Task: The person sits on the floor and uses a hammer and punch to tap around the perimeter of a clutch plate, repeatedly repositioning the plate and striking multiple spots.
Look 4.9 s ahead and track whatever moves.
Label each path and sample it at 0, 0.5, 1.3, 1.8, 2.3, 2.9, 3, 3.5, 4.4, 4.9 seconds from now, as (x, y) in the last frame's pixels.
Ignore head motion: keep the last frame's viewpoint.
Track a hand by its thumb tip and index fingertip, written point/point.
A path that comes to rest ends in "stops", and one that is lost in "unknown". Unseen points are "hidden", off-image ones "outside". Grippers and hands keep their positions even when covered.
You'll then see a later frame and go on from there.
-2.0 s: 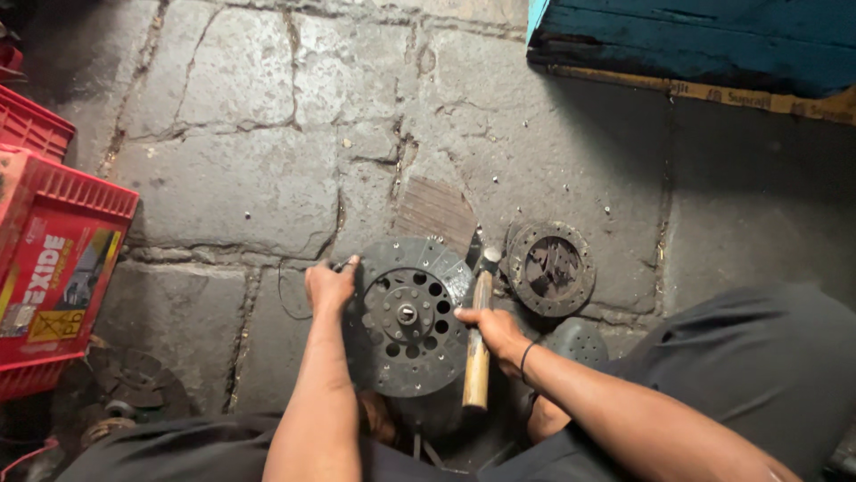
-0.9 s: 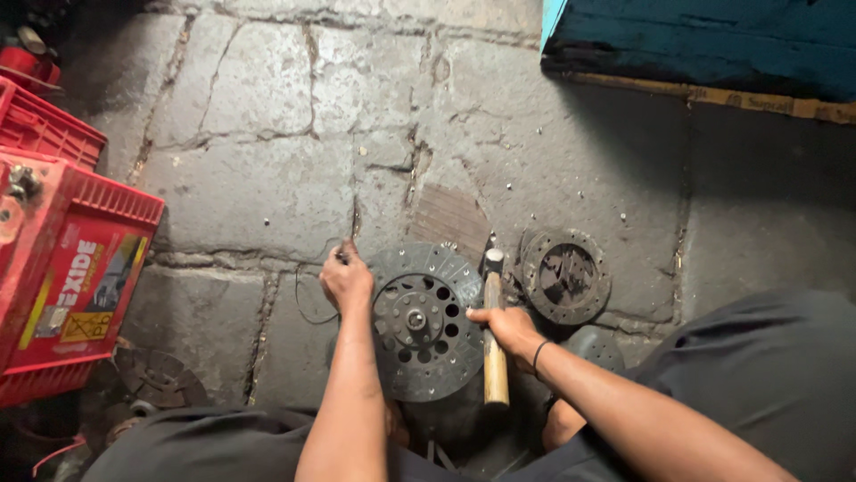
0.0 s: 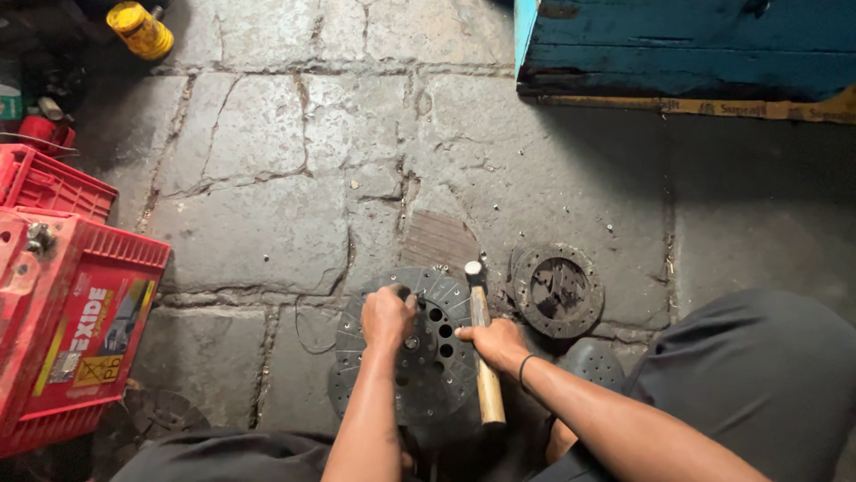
wooden-handled hammer: (483, 337) (482, 338) (466, 322) (469, 326) (474, 322) (470, 326) (471, 329) (496, 332) stops
metal punch: (404, 295) (414, 292) (420, 292) (420, 295) (334, 311) (342, 313) (346, 310) (414, 301) (409, 281) (418, 279)
left hand: (414, 294)/(405, 289) (427, 291)/(420, 282) (421, 291)/(420, 286) (422, 298)/(415, 295) (350, 305)/(325, 317) (360, 304)/(340, 313) (364, 301)/(347, 311) (394, 290)/(368, 291) (421, 283)/(411, 277) (428, 280)/(423, 272)
right hand: (460, 332)/(484, 341) (456, 332)/(480, 340) (441, 314)/(461, 327) (440, 316)/(464, 325) (446, 308)/(468, 321) (444, 315)/(468, 331) (444, 318)/(469, 330) (477, 313)/(493, 333) stops

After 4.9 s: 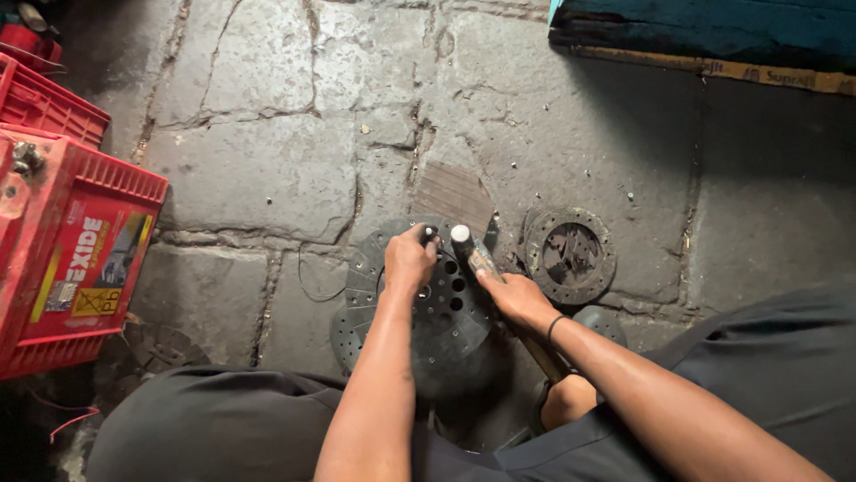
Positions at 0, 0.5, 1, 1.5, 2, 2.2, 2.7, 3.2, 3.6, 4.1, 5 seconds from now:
wooden-handled hammer: (503, 295) (498, 288) (492, 289) (491, 288) (497, 290) (496, 280) (490, 294) (498, 256) (476, 250) (490, 280) (529, 240)
metal punch: (427, 236) (437, 240) (438, 243) (441, 244) (442, 248) (445, 245) (441, 252) (442, 248) (439, 246) (442, 251) (445, 252)
left hand: (437, 238)/(432, 229) (442, 241)/(441, 227) (443, 246)/(443, 229) (437, 247)/(441, 235) (443, 245)/(442, 237) (447, 242)/(444, 236) (439, 245)/(441, 239) (445, 248)/(439, 240) (446, 246)/(439, 240) (442, 255)/(438, 245) (445, 256)/(440, 247)
right hand: (482, 274)/(499, 295) (479, 267)/(493, 288) (470, 266)/(486, 288) (466, 264)/(482, 290) (470, 266)/(490, 282) (472, 254)/(485, 281) (465, 276)/(485, 300) (464, 263)/(486, 271) (449, 263)/(469, 261) (468, 291)/(482, 285) (464, 253)/(476, 245)

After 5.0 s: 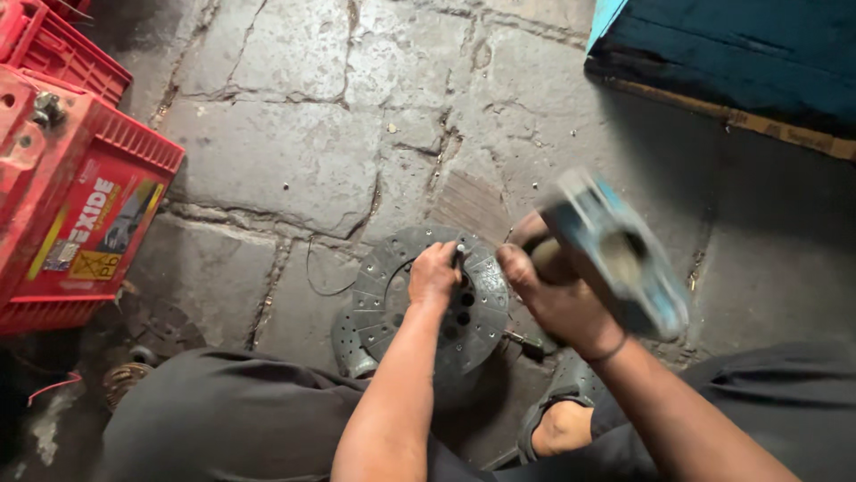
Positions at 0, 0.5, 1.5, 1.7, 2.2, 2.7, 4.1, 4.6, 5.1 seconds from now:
wooden-handled hammer: (575, 257) (506, 249) (506, 286) (508, 278) (505, 294) (584, 251) (570, 253) (550, 196) (506, 266)
right hand: (507, 262)/(519, 255) (483, 266)/(505, 259) (495, 288)/(502, 277) (492, 289)/(501, 276) (497, 302)/(502, 296) (508, 241)/(513, 245) (507, 236)/(522, 231) (495, 222)/(513, 204) (491, 290)/(500, 267)

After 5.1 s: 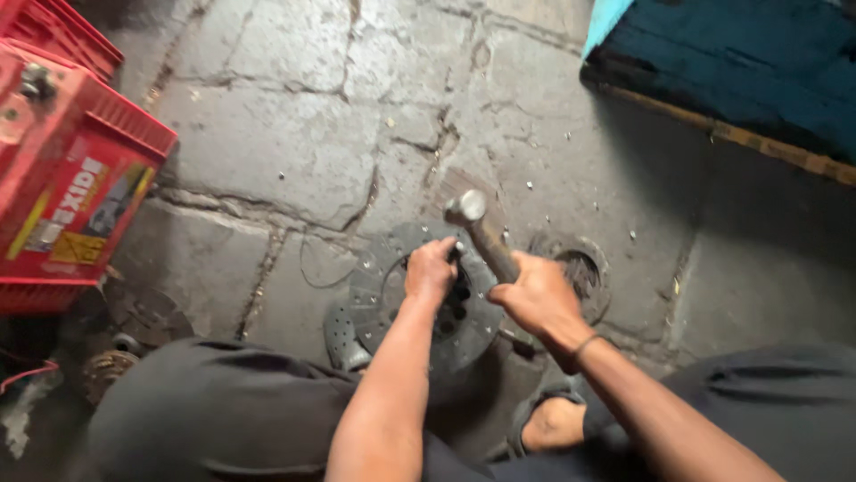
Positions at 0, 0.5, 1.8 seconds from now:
wooden-handled hammer: (508, 270) (506, 292) (584, 270)
right hand: (493, 293)/(502, 271) (490, 294)/(495, 281) (556, 293)/(572, 289)

